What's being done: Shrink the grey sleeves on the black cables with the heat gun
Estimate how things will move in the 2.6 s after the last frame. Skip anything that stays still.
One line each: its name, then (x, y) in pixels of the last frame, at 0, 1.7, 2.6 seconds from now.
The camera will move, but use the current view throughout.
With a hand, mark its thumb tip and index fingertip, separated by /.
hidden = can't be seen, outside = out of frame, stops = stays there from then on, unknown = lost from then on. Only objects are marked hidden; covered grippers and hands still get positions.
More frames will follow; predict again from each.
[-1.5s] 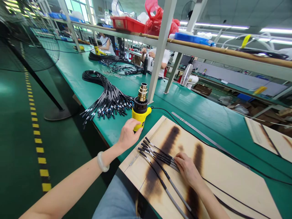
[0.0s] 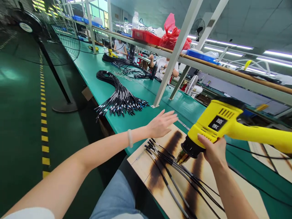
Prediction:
yellow heat gun: (214, 125) hidden (203, 139)
left hand: (172, 129)/(180, 123) (151, 149)/(156, 144) (148, 147)/(152, 143)

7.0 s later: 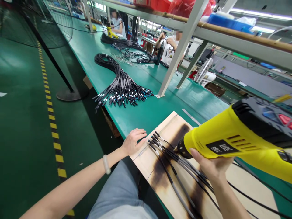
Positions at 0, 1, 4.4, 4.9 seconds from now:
yellow heat gun: (228, 135) (175, 119) hidden hidden
left hand: (147, 139)/(148, 136) (170, 123)/(185, 125) outside unknown

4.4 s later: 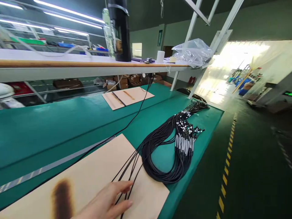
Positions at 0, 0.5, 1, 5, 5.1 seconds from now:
large bundle of black cables with grey sleeves: (157, 143) (165, 136) (168, 131) hidden (170, 111)
roll of clear plastic film: (161, 57) (161, 57) (161, 57) (173, 59) (166, 61)
left hand: (127, 201)/(130, 184) (184, 138)/(178, 138) (195, 141)/(186, 140) unknown

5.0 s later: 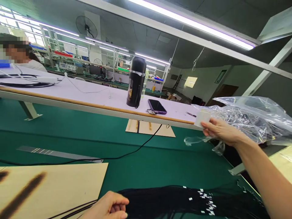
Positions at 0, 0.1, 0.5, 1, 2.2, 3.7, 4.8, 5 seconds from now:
large bundle of black cables with grey sleeves: hidden (147, 201) (134, 205) (128, 209) (140, 211) outside outside outside
roll of clear plastic film: (202, 119) (192, 116) (179, 110) (183, 110) stops
strip of clear plastic film: (196, 141) (191, 142) (179, 133) (181, 132) outside outside outside outside
right hand: (198, 121)/(199, 125) (189, 118)/(190, 119) (175, 112)/(179, 111) (180, 116)/(187, 115) outside outside outside outside

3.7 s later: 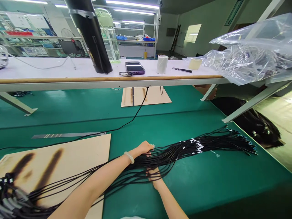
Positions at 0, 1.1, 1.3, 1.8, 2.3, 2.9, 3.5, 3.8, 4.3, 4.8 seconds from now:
large bundle of black cables with grey sleeves: (141, 163) (139, 171) (137, 171) (136, 171) (141, 170) (138, 174) stops
strip of clear plastic film: (149, 175) (152, 171) (152, 173) (150, 173) (152, 169) (153, 173) (156, 174) (153, 177) (151, 178) (151, 182)
left hand: (156, 147)/(153, 152) (152, 173)/(150, 165) (154, 175)/(149, 169) (155, 175)/(155, 178) (154, 173)/(155, 176) (155, 176)/(155, 180) (156, 175)/(153, 174) (151, 178)/(147, 182) (154, 179)/(153, 182) (150, 187)/(153, 182)
right hand: (147, 161)/(145, 164) (157, 177)/(157, 181) (156, 176)/(156, 181) (151, 172)/(153, 177) (148, 165)/(153, 170) (148, 170)/(151, 170) (157, 172)/(163, 173) (159, 171)/(162, 171) (156, 181)/(154, 180) (156, 182)/(156, 185)

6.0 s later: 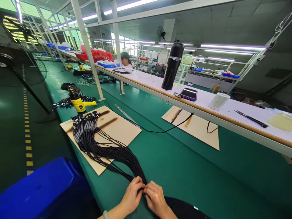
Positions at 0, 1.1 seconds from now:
right hand: (146, 194)/(142, 196) (147, 186)/(145, 189)

